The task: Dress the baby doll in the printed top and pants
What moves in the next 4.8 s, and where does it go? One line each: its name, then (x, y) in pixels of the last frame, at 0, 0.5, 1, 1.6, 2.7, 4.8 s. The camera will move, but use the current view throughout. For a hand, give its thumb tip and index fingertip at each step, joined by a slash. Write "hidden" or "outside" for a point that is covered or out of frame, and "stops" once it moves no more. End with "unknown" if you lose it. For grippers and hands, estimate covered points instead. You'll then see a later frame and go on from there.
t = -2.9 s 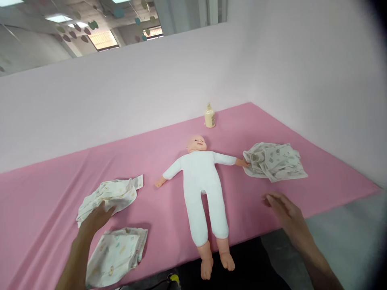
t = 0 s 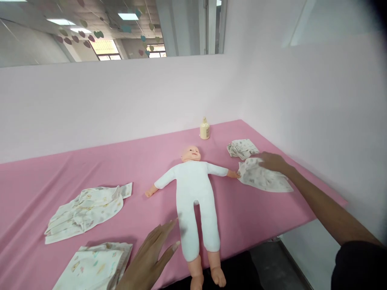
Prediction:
white printed baby top: (262, 176) (259, 144) (217, 202) hidden (218, 165) outside
left hand: (171, 247)/(171, 222) (204, 212)/(196, 183) unknown
right hand: (260, 166)/(254, 161) (274, 130)/(274, 127) (260, 105)/(262, 108) unknown

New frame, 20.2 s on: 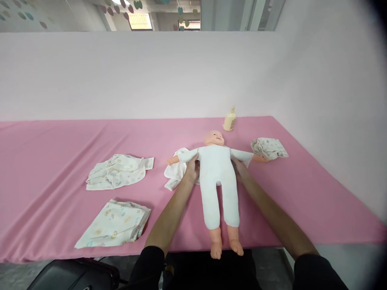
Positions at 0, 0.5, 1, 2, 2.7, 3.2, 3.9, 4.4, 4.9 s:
white printed baby top: (180, 172) (194, 173) (186, 173) (189, 171) (187, 176) (189, 178) (195, 176) (194, 166) (199, 157)
baby doll: (217, 173) (218, 173) (218, 165) (219, 164) hidden hidden (219, 172) stops
left hand: (199, 153)/(200, 155) (189, 165)/(190, 164) (177, 158)/(173, 158) (190, 148)/(187, 150) (197, 155)/(193, 159) (208, 161)/(203, 164) (195, 155)/(194, 155) (199, 143)/(200, 146) (240, 155)/(243, 147)
right hand: (229, 156)/(228, 154) (235, 165)/(235, 165) (190, 164)/(184, 158) (191, 161)/(187, 153) unknown

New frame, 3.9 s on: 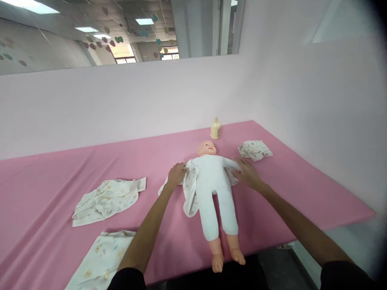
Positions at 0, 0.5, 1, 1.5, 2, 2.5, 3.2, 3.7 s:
white printed baby top: (190, 189) (187, 180) (190, 170) (225, 175) (236, 165) (234, 170) (236, 163) (230, 167)
baby doll: (212, 181) (209, 179) (209, 181) (207, 180) (206, 181) stops
left hand: (187, 168)/(186, 168) (190, 156)/(191, 158) (230, 161)/(231, 153) (229, 156)/(227, 152) (226, 157)/(224, 153) (227, 157)/(226, 153) (224, 160)/(224, 154) (229, 159)/(226, 153)
right hand: (231, 169)/(230, 160) (242, 166)/(239, 161) (240, 157)/(236, 149) (221, 171)/(224, 169) (258, 158)/(254, 163) (235, 162)/(243, 166) (261, 126)/(263, 128) (228, 161)/(229, 155)

